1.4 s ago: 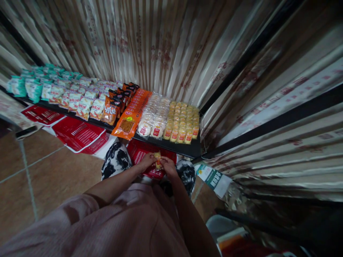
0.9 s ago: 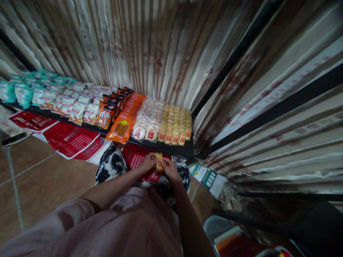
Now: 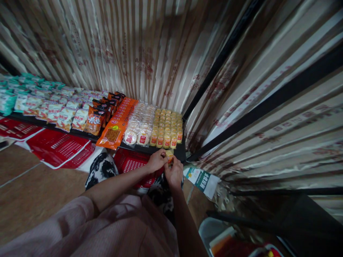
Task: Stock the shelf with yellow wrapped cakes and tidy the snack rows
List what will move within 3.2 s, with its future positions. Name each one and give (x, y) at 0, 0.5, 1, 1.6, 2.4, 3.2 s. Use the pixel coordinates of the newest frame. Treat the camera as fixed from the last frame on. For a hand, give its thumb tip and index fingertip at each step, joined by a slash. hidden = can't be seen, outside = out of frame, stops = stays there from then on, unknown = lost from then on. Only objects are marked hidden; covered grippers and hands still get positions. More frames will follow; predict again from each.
yellow wrapped cake: (169, 156) (178, 151) (182, 148) (182, 143) (181, 139) (181, 138)
left hand: (167, 159)/(168, 156) (172, 156)/(175, 152) (172, 152)/(177, 148) (170, 154)/(175, 148) stops
right hand: (167, 161)/(172, 156) (175, 155)/(183, 148) (179, 151)/(186, 147) (180, 147)/(187, 143) (180, 142)/(184, 139) (178, 145)/(182, 141)

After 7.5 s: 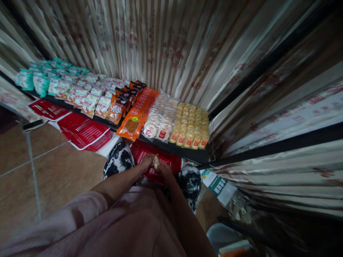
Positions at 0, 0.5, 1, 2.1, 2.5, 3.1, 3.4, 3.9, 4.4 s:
yellow wrapped cake: (156, 163) (156, 163) (159, 162) (171, 162) (176, 161) (189, 158) (193, 156) (205, 148) (207, 144)
left hand: (154, 153)/(155, 156) (156, 158)/(158, 156) (160, 157)/(161, 156) (170, 158)/(169, 158) (176, 162)/(175, 159) (185, 164)/(182, 158) (187, 163)/(187, 158) (185, 157)/(192, 152) (189, 153)/(197, 146)

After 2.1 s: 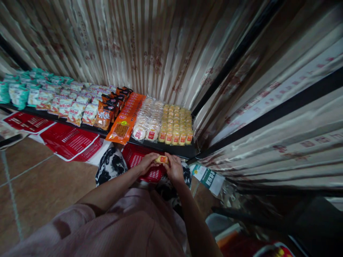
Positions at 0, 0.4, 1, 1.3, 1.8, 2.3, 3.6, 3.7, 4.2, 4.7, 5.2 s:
yellow wrapped cake: (162, 160) (166, 158) (177, 153) (181, 151) (191, 142) (192, 138) (192, 138) (191, 139) (191, 139) (189, 137) (188, 136)
left hand: (160, 156)/(159, 156) (166, 159)/(165, 156) (174, 159)/(171, 155) (176, 158)/(175, 154) (174, 153)/(179, 148) (177, 150)/(183, 142) (176, 150)/(182, 143) (176, 150)/(182, 143) (176, 150)/(182, 143) (176, 143)/(181, 135) (177, 125)/(177, 119)
right hand: (166, 163)/(164, 153) (171, 161)/(168, 153) (175, 156)/(183, 152) (177, 153)/(185, 149) (187, 145)/(196, 141) (190, 142)/(197, 137) (189, 142)/(196, 138) (189, 142)/(195, 138) (188, 143)/(197, 137) (187, 136)/(190, 129) (178, 120)/(180, 115)

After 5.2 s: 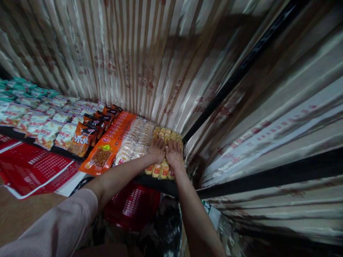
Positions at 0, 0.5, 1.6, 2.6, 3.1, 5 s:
left hand: (166, 152)/(165, 145) (166, 152)/(165, 146) (166, 138)/(166, 132) stops
right hand: (167, 147)/(169, 141) (166, 146)/(169, 142) (169, 137)/(172, 133) (169, 134)/(172, 131) (169, 135)/(171, 132) (167, 142)/(168, 140)

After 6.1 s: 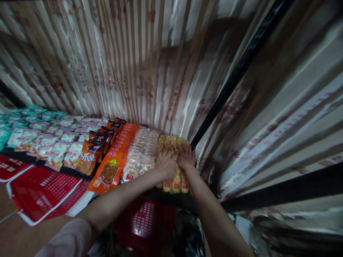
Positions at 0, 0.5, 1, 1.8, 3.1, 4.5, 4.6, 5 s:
left hand: (178, 165)/(179, 157) (172, 143)/(170, 138) (172, 143)/(171, 138) (174, 142)/(174, 138) (173, 148)/(172, 142) (184, 165)/(182, 156) (185, 169)/(183, 159) (185, 177)/(184, 165)
right hand: (177, 151)/(179, 146) (174, 142)/(175, 138) (174, 140)/(176, 138) (175, 140)/(177, 138) (174, 145)/(176, 142) (186, 164)/(190, 158) (187, 170)/(192, 162) (189, 179)/(195, 171)

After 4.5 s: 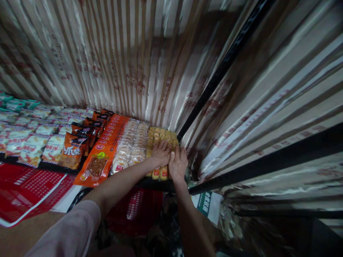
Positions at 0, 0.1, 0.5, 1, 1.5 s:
left hand: (172, 154)/(170, 146) (173, 157)/(172, 149) (173, 164)/(172, 155) stops
right hand: (174, 153)/(178, 147) (175, 158)/(179, 151) (176, 166)/(181, 159) (181, 167)/(185, 161) (180, 166)/(182, 160)

